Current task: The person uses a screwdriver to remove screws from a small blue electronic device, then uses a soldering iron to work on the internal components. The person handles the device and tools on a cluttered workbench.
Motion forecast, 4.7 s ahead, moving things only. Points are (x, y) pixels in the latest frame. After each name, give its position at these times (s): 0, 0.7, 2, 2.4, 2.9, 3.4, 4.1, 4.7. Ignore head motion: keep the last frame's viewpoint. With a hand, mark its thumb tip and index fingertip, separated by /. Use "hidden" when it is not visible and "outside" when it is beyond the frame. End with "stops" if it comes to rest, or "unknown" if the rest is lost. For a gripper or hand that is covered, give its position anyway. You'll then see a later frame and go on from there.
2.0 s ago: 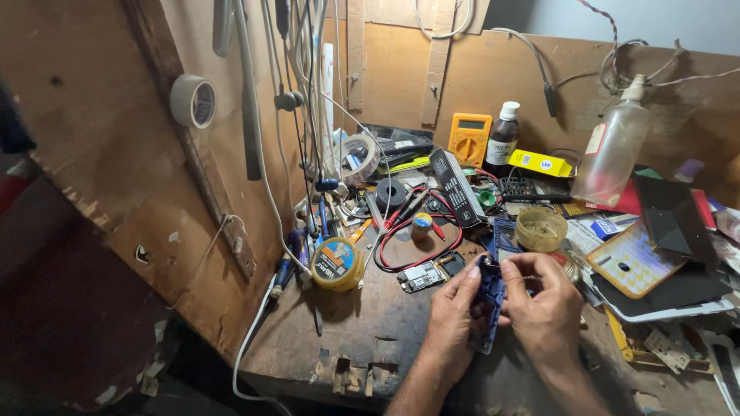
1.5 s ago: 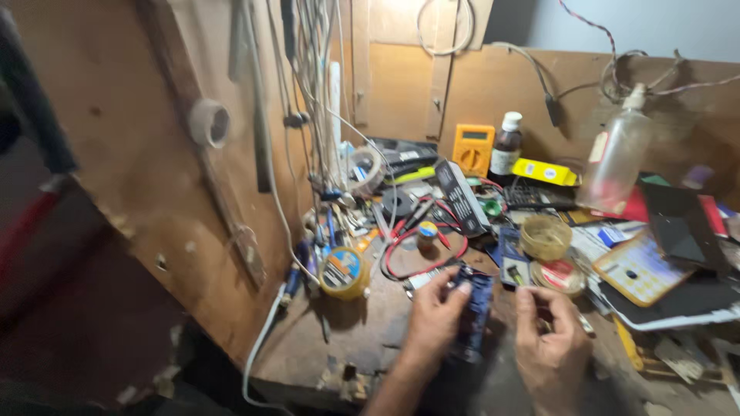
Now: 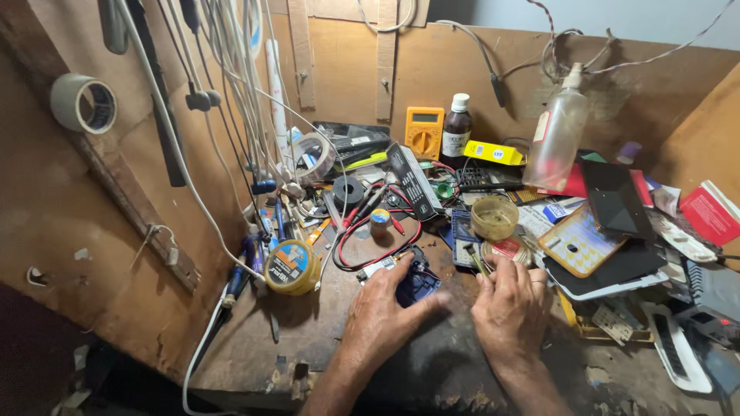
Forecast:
blue plastic phone housing: (416, 285) (418, 286) (422, 286) (420, 286) (419, 284) (419, 284) (420, 286) (434, 309)
yellow-green precision screwdriver: (479, 261) (484, 250) (474, 256) (470, 257) (471, 257) (470, 254) (471, 256) (501, 303)
left hand: (441, 303)/(405, 260) (439, 298)/(410, 262) (440, 300)/(416, 255) (443, 297)/(421, 254) (436, 302)/(415, 255) (442, 298)/(416, 253) (441, 299)/(421, 255) (444, 327)/(419, 304)
right hand: (483, 282)/(492, 266) (468, 252)/(461, 249) (459, 255)/(454, 255) (457, 254)/(451, 256) (459, 251)/(451, 255) (461, 252)/(450, 254) (456, 253)/(446, 258) (483, 295)/(479, 288)

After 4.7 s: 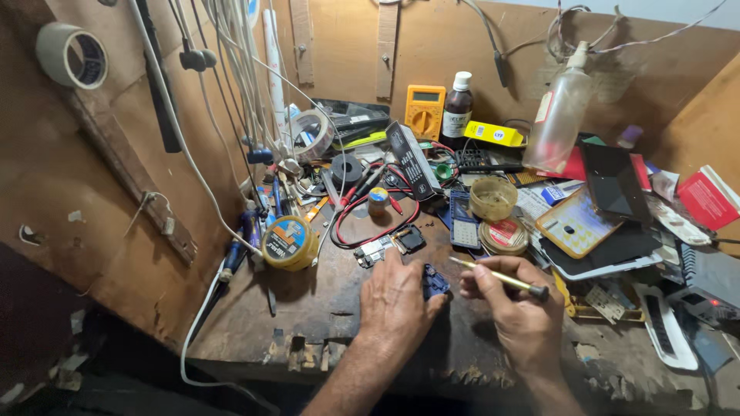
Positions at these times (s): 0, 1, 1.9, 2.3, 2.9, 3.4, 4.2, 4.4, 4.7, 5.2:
yellow-green precision screwdriver: (499, 277) (475, 291) (507, 262) (502, 230) (465, 239) (438, 224) (432, 221) (430, 224) (424, 218) (464, 217)
left hand: (440, 301)/(416, 279) (441, 294)/(417, 274) (443, 303)/(425, 259) (445, 305)/(423, 258) (442, 304)/(419, 261) (444, 303)/(418, 270) (443, 300)/(419, 266) stops
right hand: (482, 270)/(477, 263) (455, 289)/(454, 274) (484, 264)/(480, 258) (486, 229)/(478, 228) (449, 249)/(448, 246) (430, 239)/(438, 238) (423, 239)/(432, 240) (419, 241)/(427, 235) (414, 233)/(424, 236) (454, 220)/(450, 228)

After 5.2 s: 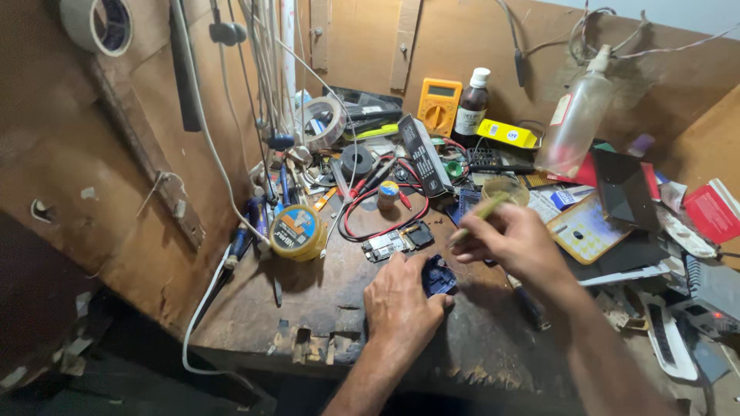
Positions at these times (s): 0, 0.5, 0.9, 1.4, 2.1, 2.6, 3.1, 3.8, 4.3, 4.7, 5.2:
blue plastic phone housing: (436, 278) (435, 275) (424, 274) (430, 294) (430, 297) (427, 296) (427, 288) (437, 253) (447, 237) (439, 240) (446, 235)
yellow-green precision screwdriver: (479, 217) (508, 251) (470, 243) (468, 255) hidden hidden (475, 247) stops
left hand: (451, 300)/(427, 261) (456, 287)/(426, 247) (434, 271)/(416, 247) (422, 278)/(428, 270) (430, 277)/(433, 260) (423, 279)/(428, 271) (424, 276)/(427, 269) (440, 222)/(433, 228) (439, 220)/(429, 226) (432, 216)/(432, 216) (442, 218)/(439, 219)
right hand: (468, 220)/(463, 228) (488, 247)/(480, 246) (465, 258)/(471, 253) (468, 263)/(476, 265) (424, 251)/(428, 243) (423, 260)/(425, 252) (433, 281)/(435, 271) (452, 245)/(456, 239) (453, 245)/(458, 243) (466, 234)/(469, 234) (459, 234)/(464, 230)

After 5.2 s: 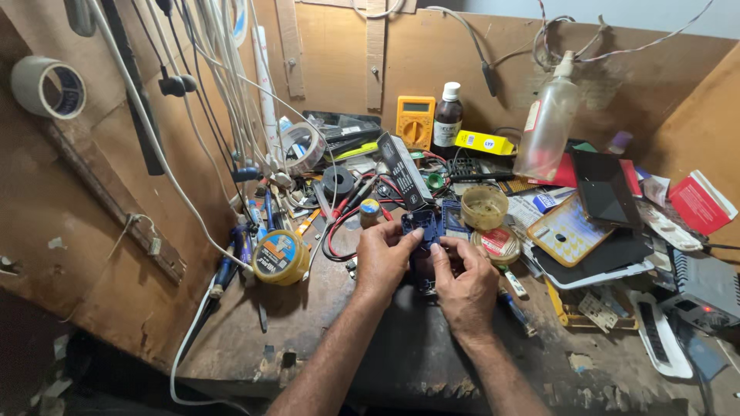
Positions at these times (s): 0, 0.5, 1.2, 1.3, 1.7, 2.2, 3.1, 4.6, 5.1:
blue plastic phone housing: (424, 248) (433, 246) (442, 243) (442, 243) (443, 242) (443, 242) (425, 256) (395, 305) (391, 309)
phone circuit board: (372, 260) (372, 260) (385, 256) (385, 255) (392, 257) (392, 257) (376, 260) (388, 254) (388, 254)
left hand: (419, 231)/(418, 232) (384, 224)/(391, 217) (382, 275)/(368, 242) (382, 275)/(369, 242) (387, 276)/(374, 241) (387, 274)/(377, 234) (383, 259)/(383, 237) (384, 285)/(380, 277) (377, 281)/(373, 275)
right hand: (435, 246)/(441, 242) (445, 243)/(451, 238) (455, 242)/(463, 238) (455, 243)/(461, 238) (455, 242)/(461, 238) (455, 242)/(461, 237) (436, 247)/(437, 239) (397, 283)/(396, 275) (392, 281)/(392, 265)

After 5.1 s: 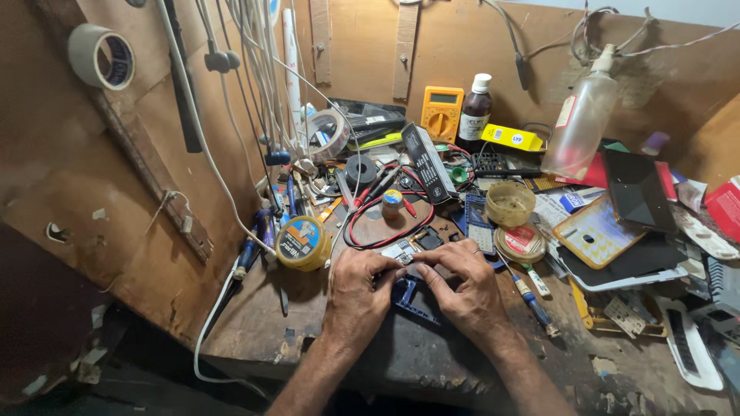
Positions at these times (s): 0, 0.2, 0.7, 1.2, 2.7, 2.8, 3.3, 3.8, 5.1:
blue plastic phone housing: (414, 300) (420, 306) (420, 306) (422, 308) (430, 303) (430, 304) (428, 307) stops
left hand: (401, 272)/(397, 266) (402, 274)/(401, 268) (402, 272)/(399, 268) (403, 273)/(401, 269) (411, 254)/(405, 255) (410, 254)/(405, 254) (413, 252)/(408, 252) (410, 247)/(399, 248) (415, 249)/(407, 246)
right hand: (417, 272)/(417, 257) (416, 272)/(414, 257) (416, 275)/(416, 258) (414, 278)/(417, 267) (432, 262)/(434, 255) (432, 261)/(434, 255) (430, 262)/(433, 257) (430, 260)/(433, 258) (424, 242)/(429, 245)

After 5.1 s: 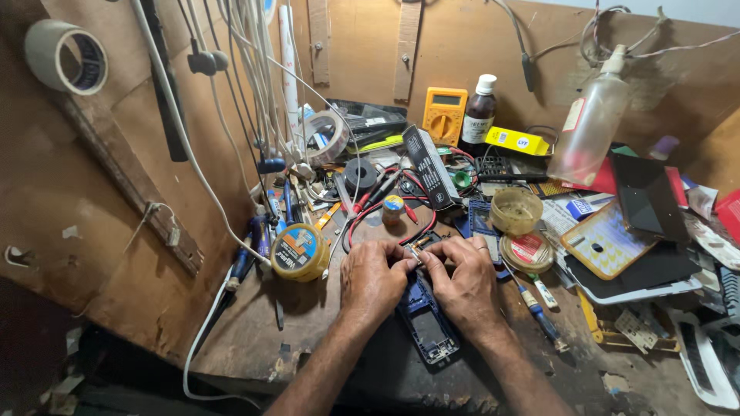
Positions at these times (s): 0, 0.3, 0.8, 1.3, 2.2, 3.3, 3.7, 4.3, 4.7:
right hand: (424, 254)/(429, 257) (427, 253)/(433, 259) (429, 253)/(435, 259) (437, 250)/(445, 254) (437, 251)/(444, 257) (437, 253)/(444, 258) (504, 245)/(501, 245) outside outside

